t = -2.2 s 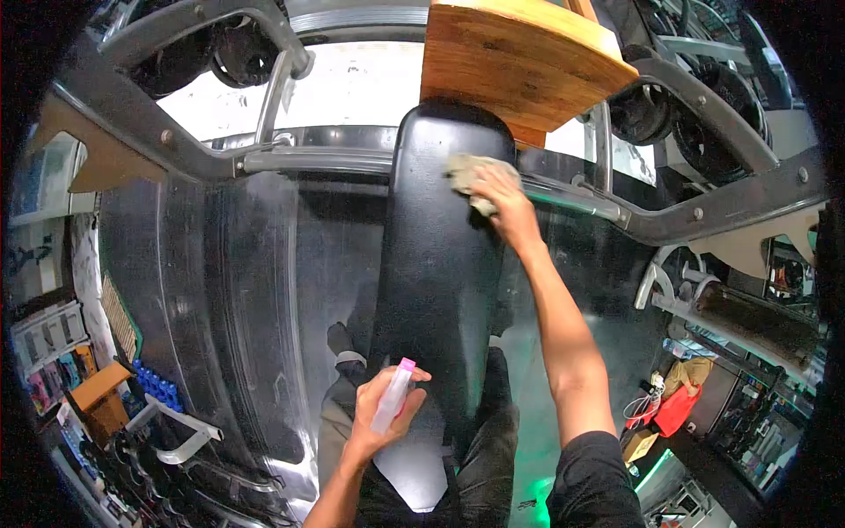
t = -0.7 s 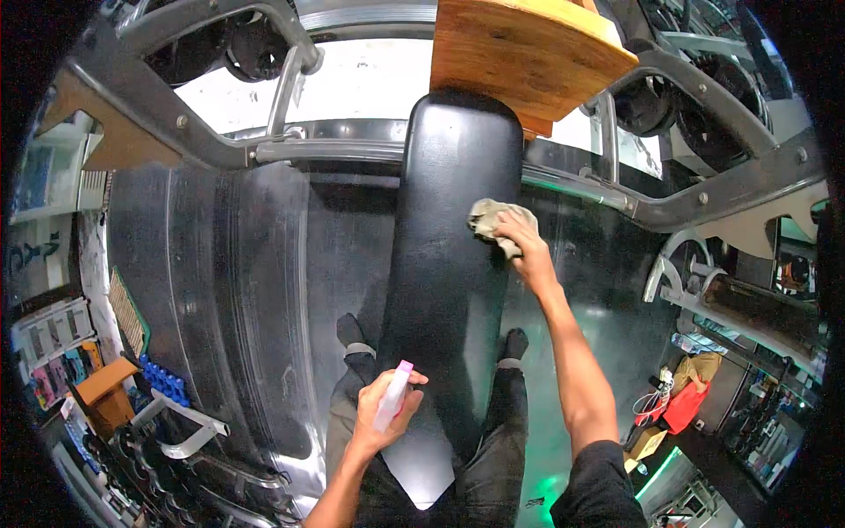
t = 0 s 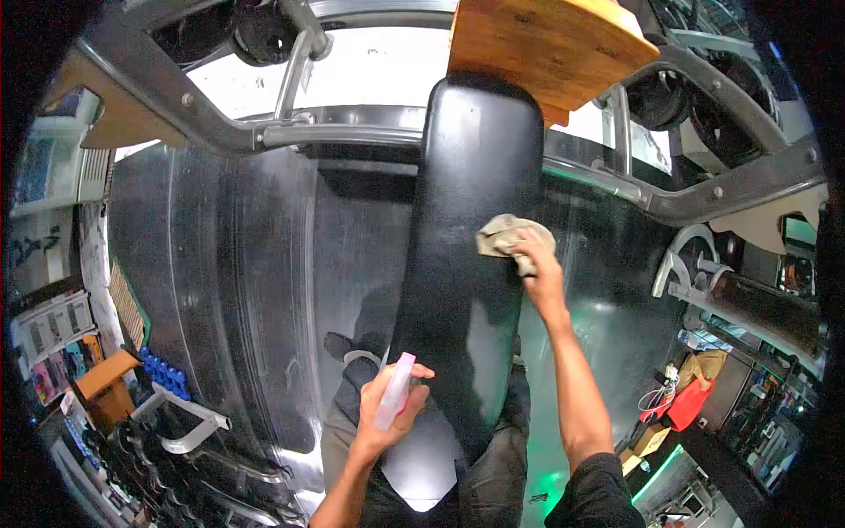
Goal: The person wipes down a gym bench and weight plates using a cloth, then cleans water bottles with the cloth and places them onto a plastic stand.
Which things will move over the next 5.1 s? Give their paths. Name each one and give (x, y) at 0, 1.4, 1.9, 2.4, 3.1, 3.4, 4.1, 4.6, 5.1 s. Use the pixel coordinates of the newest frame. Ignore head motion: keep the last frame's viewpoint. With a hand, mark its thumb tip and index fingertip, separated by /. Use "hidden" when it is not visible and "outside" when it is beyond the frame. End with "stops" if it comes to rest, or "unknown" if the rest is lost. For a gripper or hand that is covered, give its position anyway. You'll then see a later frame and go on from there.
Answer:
beige cleaning cloth: (514, 240) (510, 302) (427, 309) (423, 313) (398, 344) (449, 366) (436, 373) (393, 370) (512, 389)
clear spray bottle with pink nozzle: (395, 392) (394, 449) (390, 458) (393, 464) (387, 474) (375, 474) (378, 484) (379, 472) (409, 491)
left hand: (423, 387)/(420, 372) (421, 444)/(417, 432) (418, 454)/(412, 443) (415, 460)/(414, 450) (413, 468)/(407, 460) (400, 470)/(395, 460) (404, 481)/(398, 471) (403, 470)/(398, 459) (426, 486)/(422, 479)
right hand: (527, 269)/(518, 248) (521, 324)/(509, 307) (439, 332)/(422, 322) (427, 336)/(405, 322) (394, 362)/(378, 354) (461, 387)/(445, 375) (449, 393)/(426, 382) (386, 388)/(369, 379) (531, 405)/(521, 398)

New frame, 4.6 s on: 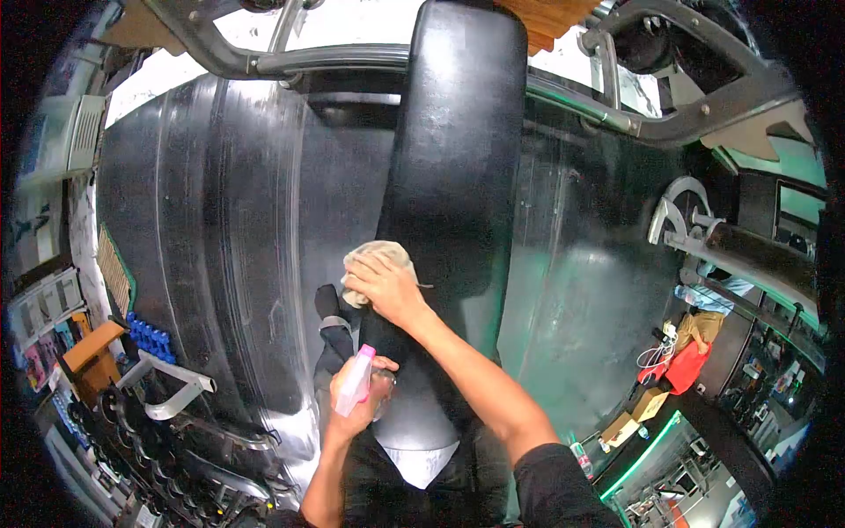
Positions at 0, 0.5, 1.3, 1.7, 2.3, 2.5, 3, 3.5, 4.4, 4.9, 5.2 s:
beige cleaning cloth: (376, 268) (510, 298) (515, 415) (508, 437) (518, 453) (518, 450) (518, 442) (464, 255) (368, 311) (394, 332) (403, 346)
clear spray bottle with pink nozzle: (357, 383) (394, 416) (365, 462) (388, 496) (412, 520) (404, 522) (402, 504) (381, 494) (385, 480) (383, 485) (377, 489)
left hand: (386, 381)/(379, 365) (415, 411)/(411, 401) (377, 462)/(374, 455) (398, 499)/(396, 493) (421, 521)/(416, 518) (411, 520)/(406, 519) (412, 503)/(409, 498) (392, 493)/(390, 488) (397, 478)/(394, 475) (396, 481)/(392, 477) (391, 488)/(389, 483)
right hand: (368, 290)/(350, 278) (532, 321)/(522, 308) (523, 427)/(524, 417) (515, 443)/(515, 438) (526, 457)/(525, 453) (524, 456)/(525, 451) (525, 447)/(527, 440) (478, 282)/(479, 254) (361, 327)/(352, 319) (395, 351)/(382, 336) (416, 363)/(401, 352)

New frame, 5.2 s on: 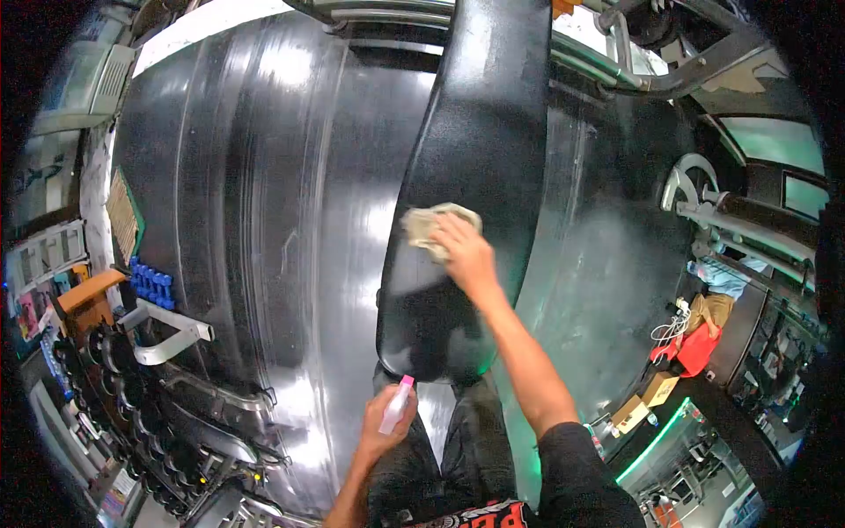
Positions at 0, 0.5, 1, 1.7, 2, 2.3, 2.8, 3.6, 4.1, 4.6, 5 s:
beige cleaning cloth: (440, 227) (396, 227) (500, 257) (503, 268) (391, 251) (484, 282) (390, 269) (393, 281) (494, 311) (413, 318) (471, 325)
clear spray bottle with pink nozzle: (395, 407) (389, 409) (385, 412) (382, 416) (390, 413) (387, 413) (384, 416) (377, 431) (411, 455) (411, 465) (409, 465)
left hand: (413, 405)/(411, 398) (411, 404)/(407, 398) (409, 407)/(406, 403) (404, 415)/(400, 406) (409, 412)/(408, 403) (405, 414)/(404, 406) (401, 420)/(401, 410) (396, 431)/(392, 424) (430, 452)/(427, 445) (427, 459)/(422, 454) (425, 461)/(423, 457)
right hand: (452, 251)/(438, 232) (386, 244)/(377, 227) (503, 286)/(497, 261) (501, 296)/(496, 272) (375, 268)/(370, 257) (494, 305)/(482, 290) (377, 289)/(370, 278) (382, 300)/(374, 288) (504, 337)/(491, 315) (417, 333)/(407, 325) (473, 345)/(463, 330)

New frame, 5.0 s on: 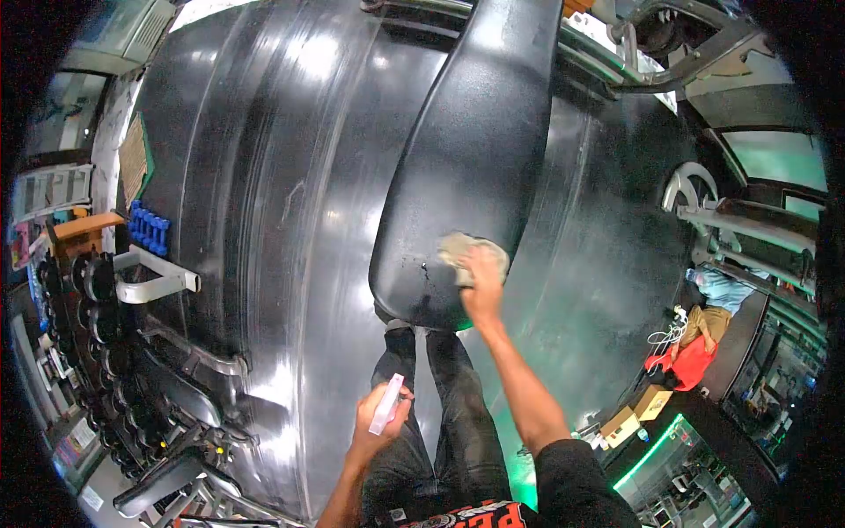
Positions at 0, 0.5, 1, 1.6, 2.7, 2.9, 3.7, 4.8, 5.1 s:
beige cleaning cloth: (471, 256) (424, 269) (387, 263) (444, 293) (378, 259) (381, 301) (550, 253) (524, 219) (435, 308)
clear spray bottle with pink nozzle: (387, 405) (375, 413) (371, 411) (366, 417) (367, 422) (369, 421) (370, 419) (388, 422) (390, 422)
left hand: (407, 403)/(406, 395) (394, 412)/(390, 403) (390, 409)/(388, 401) (387, 417)/(385, 410) (387, 419)/(385, 413) (388, 418)/(385, 412) (390, 417)/(386, 410) (409, 418)/(406, 408) (409, 420)/(408, 412)
right hand: (472, 281)/(464, 259) (430, 288)/(420, 276) (383, 283)/(372, 266) (447, 318)/(436, 298) (368, 273)/(360, 259) (367, 322)/(364, 316) (562, 256)/(551, 245) (525, 256)/(525, 223) (436, 341)/(426, 316)

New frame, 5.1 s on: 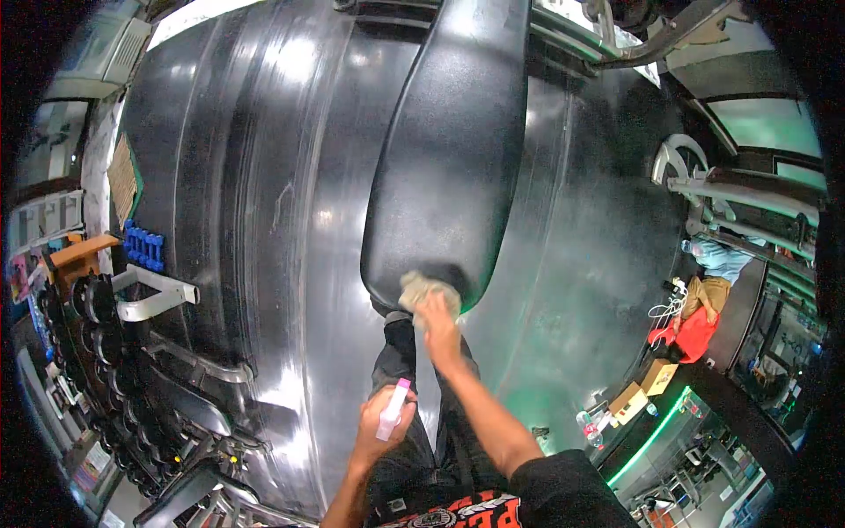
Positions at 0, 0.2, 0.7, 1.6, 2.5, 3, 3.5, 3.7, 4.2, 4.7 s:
beige cleaning cloth: (429, 296) (429, 302) (396, 302) (381, 320) (483, 434) (313, 450) (263, 408) (205, 354) (144, 174) (104, 77)
clear spray bottle with pink nozzle: (392, 411) (393, 415) (394, 418) (361, 456) (236, 511) (194, 493) (169, 482) (145, 453) (59, 327) (35, 206)
left hand: (411, 408)/(409, 400) (412, 410)/(410, 403) (411, 413)/(409, 404) (389, 454)/(384, 444) (248, 511)/(225, 498) (196, 490)/(182, 478) (169, 477)/(159, 469) (144, 445)/(135, 436) (58, 314)/(53, 300) (36, 191)/(37, 183)
right hand: (433, 328)/(421, 304) (458, 312)/(443, 283) (406, 319)/(389, 302) (392, 313)/(381, 302) (523, 456)/(508, 396) (318, 472)/(312, 420) (267, 423)/(259, 379) (203, 361)/(203, 328) (139, 160)/(150, 153) (101, 63)/(112, 64)

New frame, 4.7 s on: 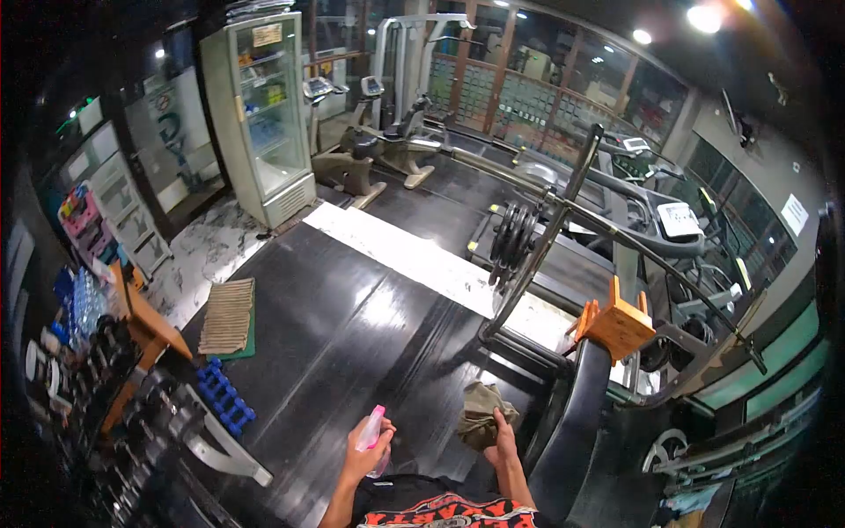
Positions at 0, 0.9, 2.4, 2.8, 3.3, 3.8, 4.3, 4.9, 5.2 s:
beige cleaning cloth: (485, 413) (506, 286) (552, 167) (557, 191) (514, 205) (502, 219) (522, 209) (523, 194) (531, 211)
clear spray bottle with pink nozzle: (372, 437) (429, 244) (496, 200) (510, 204) (496, 195) (492, 195) (495, 194) stops
left hand: (390, 433)/(388, 424) (439, 255)/(439, 252) (501, 202)/(501, 203) (516, 205)/(516, 206) (504, 198)/(503, 199) (501, 196)/(500, 197) (502, 196)/(502, 197) stops
right hand: (497, 410)/(486, 405) (518, 282)/(511, 281) (556, 162)/(557, 167) (560, 185)/(560, 194) (510, 210)/(506, 203) (513, 225)/(504, 211) (526, 218)/(519, 208) (533, 204)/(529, 193) (533, 218)/(531, 211)

